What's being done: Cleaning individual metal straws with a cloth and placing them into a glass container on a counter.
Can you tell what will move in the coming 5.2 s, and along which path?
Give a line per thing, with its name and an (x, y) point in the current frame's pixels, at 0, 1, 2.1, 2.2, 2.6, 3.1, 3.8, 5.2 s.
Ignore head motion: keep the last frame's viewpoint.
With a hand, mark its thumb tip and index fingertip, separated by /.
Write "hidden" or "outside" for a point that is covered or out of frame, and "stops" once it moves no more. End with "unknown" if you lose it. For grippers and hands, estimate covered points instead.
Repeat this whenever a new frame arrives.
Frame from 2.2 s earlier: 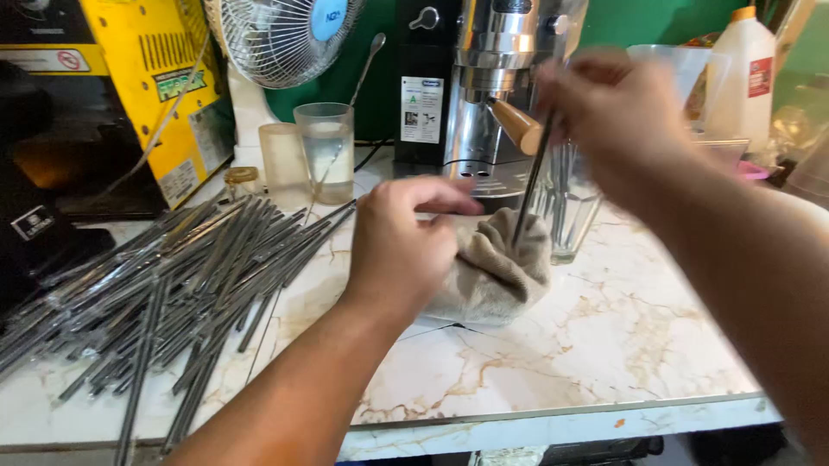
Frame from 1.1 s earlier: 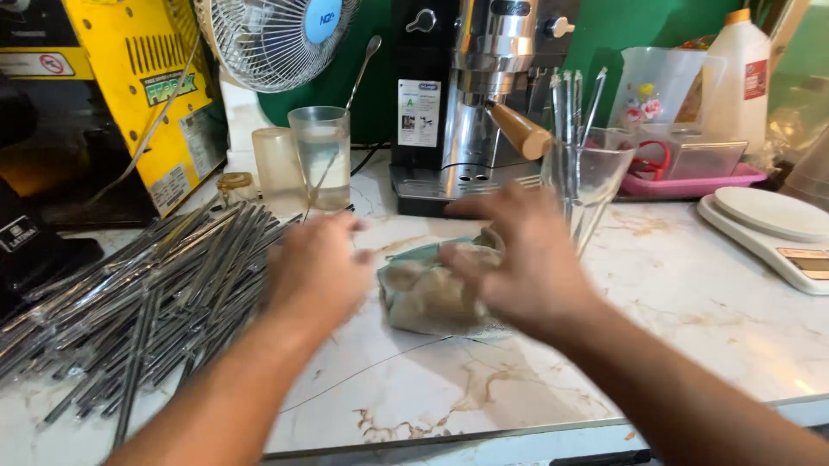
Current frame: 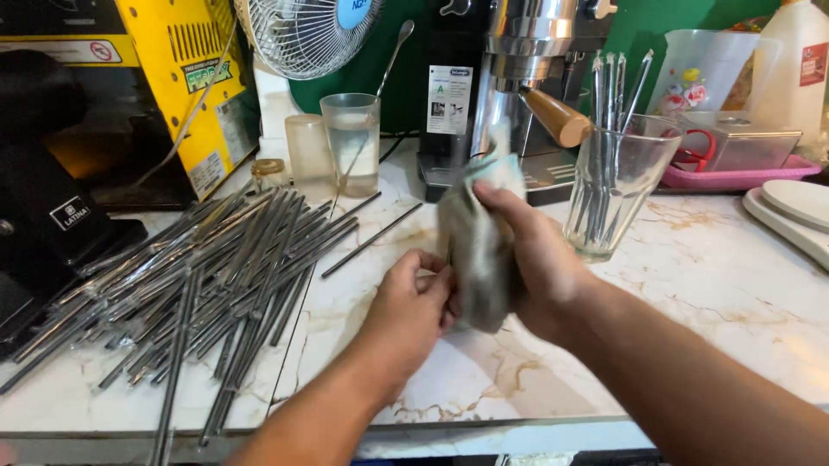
beige cloth with teal edge: (482, 239) (461, 263) (462, 260) (467, 262) (444, 263) (454, 283) (462, 273) (451, 301)
metal straw: (449, 265) hidden (470, 389) (444, 383) (423, 280) (387, 260) (441, 230) hidden
left hand: (454, 270)/(454, 277) (442, 300)/(449, 320) (483, 357)/(472, 380) (469, 335)/(453, 359) (430, 283)/(435, 296) (398, 265)/(407, 268) (450, 253)/(440, 273) (356, 279)/(350, 263)
right hand: (483, 192)/(459, 220) (465, 244)/(463, 255) (482, 230)/(457, 244) (497, 222)/(453, 233) (466, 240)/(429, 255) (430, 327)/(436, 282) (448, 249)/(467, 238) (465, 256)/(465, 196)

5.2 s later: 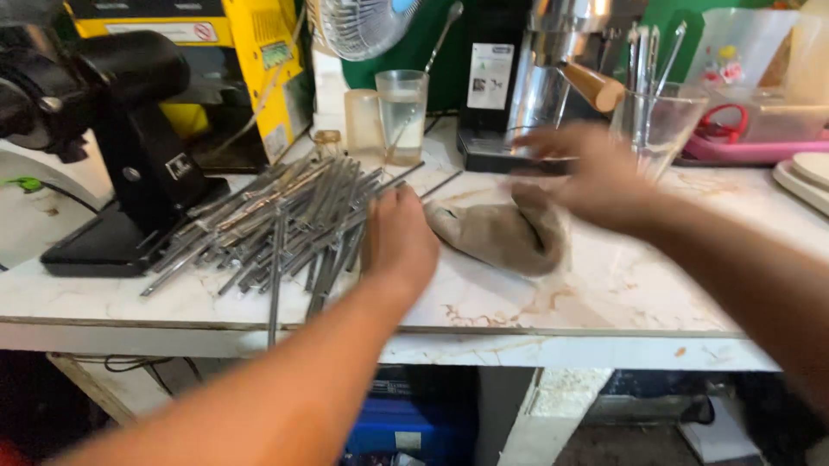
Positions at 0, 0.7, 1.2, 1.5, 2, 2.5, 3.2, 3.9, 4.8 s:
beige cloth with teal edge: (499, 233) (557, 180) (486, 176) (487, 163) (477, 177) (474, 186) (508, 193) (537, 183) (513, 187)
pile of metal straws: (285, 220) (285, 220) (285, 220) (285, 220) (285, 220) (285, 220) (285, 220) (370, 169) (375, 182)
metal straw: (434, 188) (458, 227) (476, 258) (483, 265) (483, 260) (492, 273) hidden hidden hidden
metal straw: hidden hidden hidden hidden hidden hidden hidden (563, 209) (537, 203)
left hand: (420, 218)/(413, 206) (440, 222)/(443, 213) (483, 238)/(491, 250) (489, 235)/(494, 252) (482, 235)/(494, 254) (496, 243)/(500, 256) (540, 234)/(545, 256) (382, 168)/(333, 122) (434, 204)/(403, 145)
right hand: (512, 194)/(512, 148) (587, 183)/(557, 181) (504, 146)/(486, 160) (513, 132)/(490, 151) (498, 149)/(491, 169) (496, 170)/(482, 195) (535, 171)/(497, 193) (551, 141)/(523, 156) (525, 147)/(505, 166)

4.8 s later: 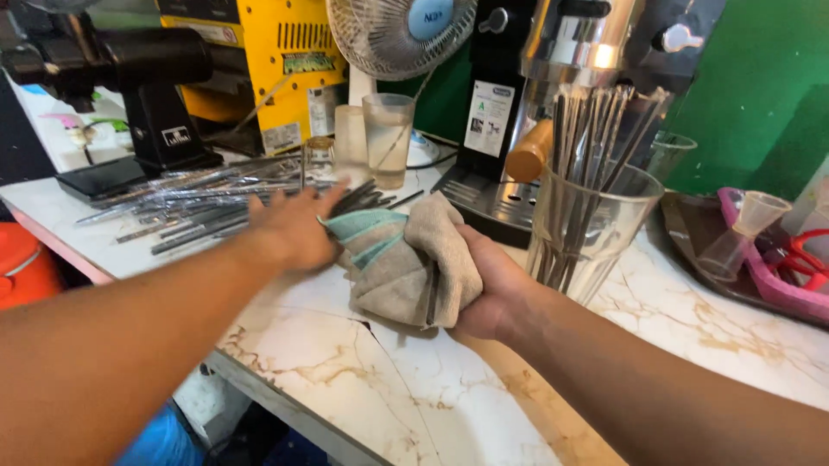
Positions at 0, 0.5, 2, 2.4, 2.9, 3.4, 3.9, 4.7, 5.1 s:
beige cloth with teal edge: (408, 261) (442, 265) (459, 269) (457, 262) (451, 261) (464, 189) (519, 126) (546, 131) (578, 101)
pile of metal straws: (240, 207) (275, 231) (341, 272) (332, 270) (325, 288) (357, 282) stops
metal straw: (430, 291) (463, 300) (439, 341) (446, 336) (438, 320) (478, 280) (530, 222) (548, 212) (578, 172)
metal straw: hidden hidden (434, 399) (434, 399) (434, 399) (434, 399) (473, 418) (516, 383) (402, 249)
left hand: (346, 249)/(345, 179) (296, 168)/(264, 148) (393, 190)/(377, 207) (353, 209)/(333, 210) (358, 241)/(353, 225) (457, 396)/(457, 347) (445, 358)/(422, 347) (465, 379)/(459, 362) (396, 285)/(378, 279)
right hand: (439, 220)/(406, 235) (484, 216)/(427, 233) (491, 231)/(465, 244) (489, 226)/(461, 240) (492, 207)/(466, 221) (481, 144)/(461, 170) (546, 63)/(522, 97) (584, 56)/(547, 75) (649, 10)/(588, 25)

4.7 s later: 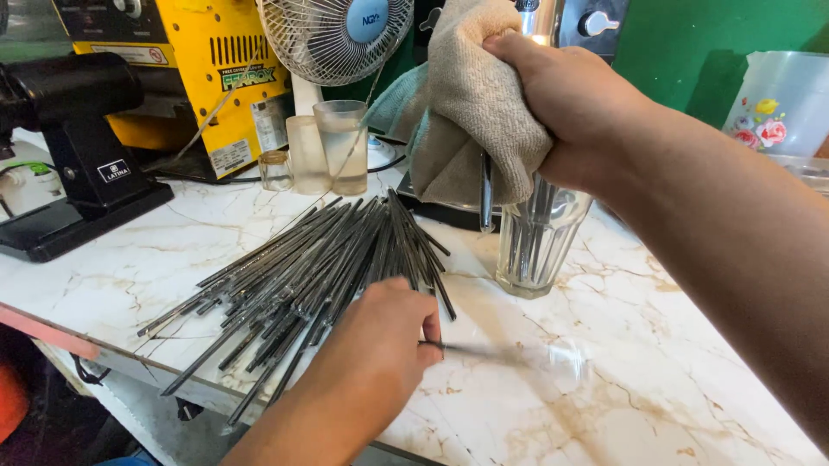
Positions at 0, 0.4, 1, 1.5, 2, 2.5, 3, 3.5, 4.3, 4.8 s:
beige cloth with teal edge: (473, 110) (496, 77) (651, 328) (652, 326) (662, 331) (717, 327) (724, 290) (727, 339) (516, 287) (532, 243)
pile of metal straws: (317, 278) (317, 278) (295, 279) (341, 280) stops
metal straw: (486, 188) (507, 145) (658, 435) (626, 383) hidden hidden hidden hidden (558, 336) (592, 319)
metal straw: (479, 351) (350, 243) hidden hidden hidden hidden hidden hidden hidden hidden
left hand: (433, 362)/(425, 347) (351, 283)/(331, 281) (391, 268)/(378, 260) (665, 418)/(649, 450) (661, 405)/(638, 430) (747, 414)/(706, 432) (754, 397)/(704, 385) (744, 438)/(702, 423) (538, 303)/(558, 313) (626, 336)/(641, 351)
right hand: (495, 34)/(466, 57) outside/(495, 6) (700, 268)/(609, 273) (693, 291)/(640, 285) (709, 312)/(655, 310) (757, 302)/(694, 300) (755, 286)/(707, 281) (762, 342)/(713, 334) (510, 267)/(498, 309) (555, 201)/(516, 223)

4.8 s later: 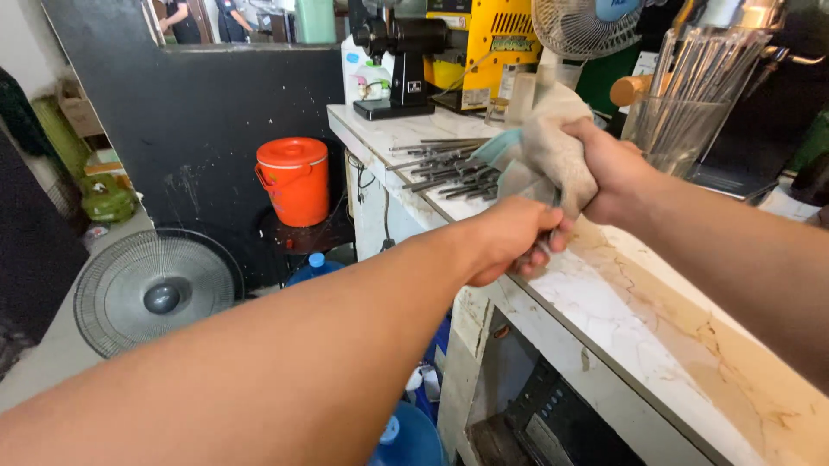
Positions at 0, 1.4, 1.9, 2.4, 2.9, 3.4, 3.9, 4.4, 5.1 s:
beige cloth with teal edge: (544, 153) (506, 199) (533, 215) (607, 214) (531, 250) (516, 233) (589, 204) (590, 251) (590, 251)
metal straw: (554, 207) hidden hidden (423, 114) (488, 165) (471, 177) (453, 189) (551, 136) (586, 124)
left hand: (555, 209)/(566, 228) (442, 103)/(462, 123) (478, 140)/(474, 145) (345, 151)/(354, 148) (509, 227)/(517, 238) (502, 221)/(507, 228) (466, 209)/(466, 217) (550, 166)/(568, 169) (569, 157)/(571, 172)
right hand: (562, 125)/(541, 139) (486, 183)/(507, 171) (516, 201)/(527, 171) (576, 187)/(587, 180) (490, 178)/(479, 221) (503, 165)/(495, 184) (553, 174)/(579, 166) (555, 156)/(549, 109) (588, 108)/(579, 127)

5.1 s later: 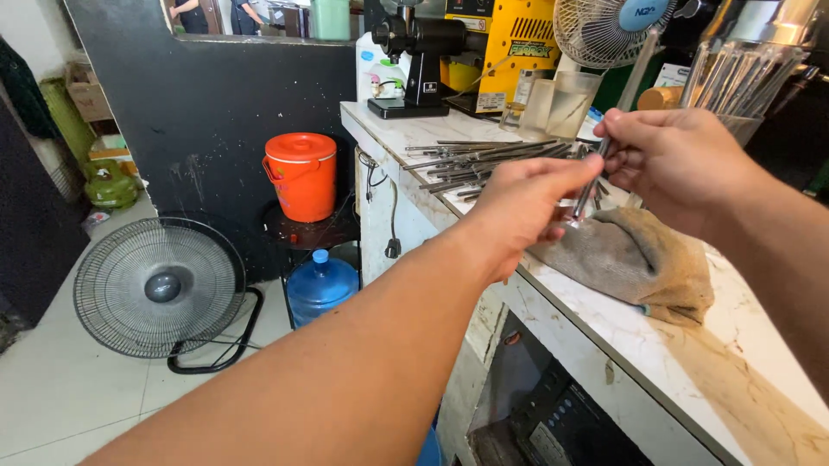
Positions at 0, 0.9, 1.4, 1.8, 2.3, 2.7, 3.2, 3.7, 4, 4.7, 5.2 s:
beige cloth with teal edge: (628, 261) (628, 261) (628, 261) (580, 254) (576, 239) (595, 212) (591, 218) (571, 193) (584, 189) (563, 226) (551, 252)
metal straw: (613, 129) (686, 119) hidden hidden hidden hidden hidden hidden hidden hidden hidden
metal straw: hidden hidden hidden hidden (526, 150) (582, 164) (563, 232) (547, 198) (559, 195) (567, 108) (470, 116)
left hand: (596, 163)/(595, 179) (490, 195)/(491, 185) (480, 231)/(483, 211) (468, 211)/(475, 205) (496, 172)/(500, 172) (577, 207)/(580, 202) (567, 214)/(572, 226) (549, 221)/(556, 224) (563, 217)/(569, 220) (541, 182)/(552, 196) (490, 115)/(484, 126)
right hand: (614, 114)/(604, 133) (688, 86)/(729, 83) (530, 228)/(538, 194) (530, 257)/(545, 226) (550, 239)/(572, 235) (628, 135)/(593, 170) (573, 137)/(555, 164) (603, 100)/(587, 117) (620, 92)/(606, 105) (556, 120)/(543, 158) (491, 176)/(509, 196)

